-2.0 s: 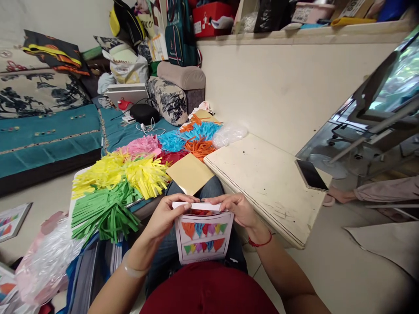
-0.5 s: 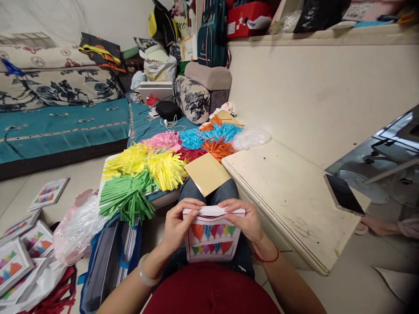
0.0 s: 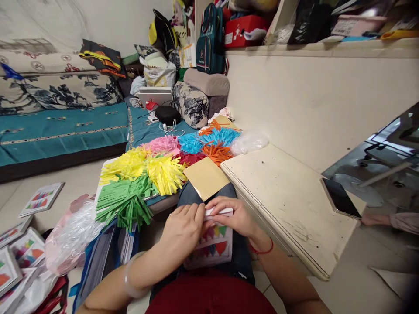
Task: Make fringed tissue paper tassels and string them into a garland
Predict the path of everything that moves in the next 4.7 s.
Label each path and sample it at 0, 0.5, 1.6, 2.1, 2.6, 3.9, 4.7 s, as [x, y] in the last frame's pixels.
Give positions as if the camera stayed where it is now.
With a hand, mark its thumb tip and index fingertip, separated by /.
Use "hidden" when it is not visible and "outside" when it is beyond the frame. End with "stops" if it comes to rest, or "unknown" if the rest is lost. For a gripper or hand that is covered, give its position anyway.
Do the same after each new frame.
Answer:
tan glossy backing sheet: [206, 177] [203, 180] [247, 231] [243, 227] [232, 191] hidden [229, 184]
left hand: [211, 220]/[204, 209] [208, 213]/[204, 206] [218, 222]/[212, 215] [218, 220]/[212, 214] [213, 216]/[217, 205] [210, 212]/[218, 203] [210, 211]/[212, 204]
right hand: [216, 216]/[212, 211] [201, 159]/[202, 153] [225, 205]/[221, 205] [229, 207]/[227, 211] [213, 211]/[208, 210] [207, 201]/[211, 185] [209, 204]/[208, 201]

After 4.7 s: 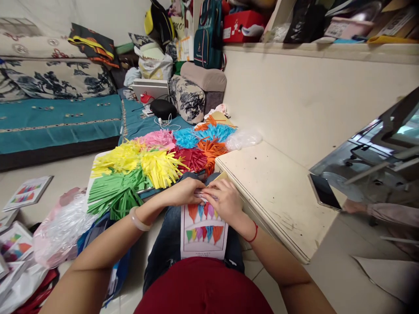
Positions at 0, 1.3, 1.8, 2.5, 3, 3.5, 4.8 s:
white garland packet with tassel picture: [204, 227] [230, 211] hidden hidden hidden hidden hidden
tan glossy backing sheet: [223, 177] [263, 164] stops
bunch of orange fringed tissue sheets: [211, 151] [211, 151] [211, 151] [211, 151] [211, 151] [214, 149] [216, 192]
left hand: [203, 202]/[206, 196] [240, 173]/[241, 172] unknown
right hand: [203, 194]/[202, 192] [259, 194]/[257, 189] [203, 195]/[203, 182] [202, 184]/[199, 185] [210, 182]/[207, 184] [216, 185]/[211, 187] [216, 172]/[212, 169]

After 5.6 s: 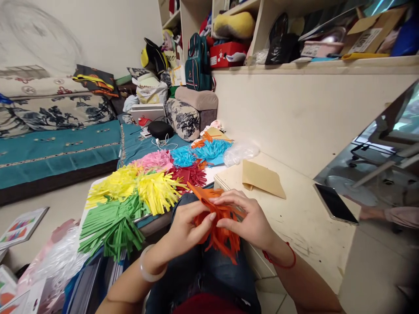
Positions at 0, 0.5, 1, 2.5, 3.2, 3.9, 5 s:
bunch of orange fringed tissue sheets: [221, 222] [217, 233] [213, 239] [248, 206] [251, 209] [235, 204] [205, 205]
left hand: [213, 214]/[217, 216] [212, 219]/[217, 220] [213, 217]/[212, 226] [243, 188]/[242, 199] [243, 199]/[247, 205] [227, 191]/[229, 180] [219, 179]/[215, 175]
right hand: [214, 220]/[214, 205] [219, 219]/[215, 208] [217, 222]/[214, 212] [250, 190]/[248, 186] [250, 197]/[245, 189] [244, 183]/[239, 174] [276, 166]/[270, 169]

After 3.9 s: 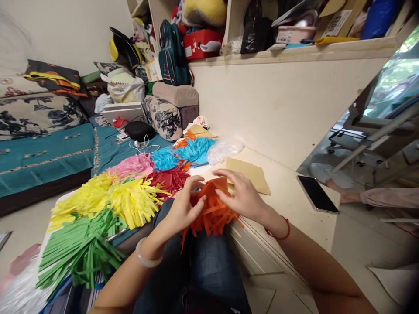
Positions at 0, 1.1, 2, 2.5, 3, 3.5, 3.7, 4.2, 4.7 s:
bunch of orange fringed tissue sheets: [211, 212] [185, 212] [194, 216] stops
single orange fringed tissue sheet: hidden [248, 185] [235, 188] [231, 190] [225, 183] [228, 196] [238, 199] [251, 216] [240, 228]
left hand: [204, 197]/[205, 184] [199, 182]/[197, 177] [219, 188]/[212, 193] [214, 190]/[213, 197] [207, 192]/[204, 194] [200, 216]/[191, 192] [224, 214]/[218, 180] [206, 174]/[200, 171] [236, 213]/[239, 214]
right hand: [221, 185]/[215, 176] [253, 164]/[249, 168] [252, 181]/[250, 181] [246, 187]/[255, 198] [241, 187]/[240, 189] [247, 189]/[255, 194] [253, 203]/[264, 206] [267, 209]/[272, 209] [255, 216]/[250, 214]

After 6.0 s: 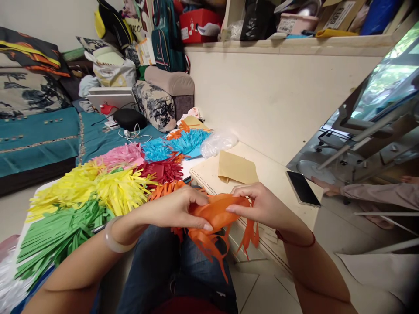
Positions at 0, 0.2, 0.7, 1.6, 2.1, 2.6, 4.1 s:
single orange fringed tissue sheet: [218, 215] [218, 214] [221, 207] [220, 201] [219, 206] [220, 184] [222, 191]
left hand: [214, 229]/[194, 223] [205, 235]/[185, 229] [211, 210]/[197, 209] [206, 202]/[211, 208] [215, 213]/[220, 200] [202, 176]/[204, 172] [212, 190]/[215, 191]
right hand: [226, 209]/[235, 212] [226, 206]/[238, 211] [229, 198]/[236, 203] [235, 207]/[236, 184] [241, 205]/[225, 205] [243, 183]/[232, 183] [236, 188]/[231, 188]

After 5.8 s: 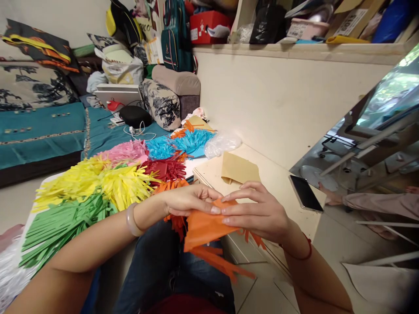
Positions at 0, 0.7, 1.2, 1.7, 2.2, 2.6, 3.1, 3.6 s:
single orange fringed tissue sheet: [211, 225] [214, 221] [214, 217] [212, 198] [216, 198] [216, 196] [217, 196] [220, 199]
left hand: [222, 216]/[229, 211] [218, 228]/[239, 209] [214, 232]/[219, 222] [207, 217]/[207, 191] [205, 209]/[201, 209] [201, 202]/[195, 207] [200, 194]/[190, 206] [200, 194]/[183, 211]
right hand: [235, 219]/[225, 222] [231, 206]/[229, 207] [228, 211]/[232, 209] [230, 200]/[238, 203] [231, 205]/[230, 204] [236, 202]/[240, 205] [238, 195]/[244, 204] [237, 196]/[249, 203]

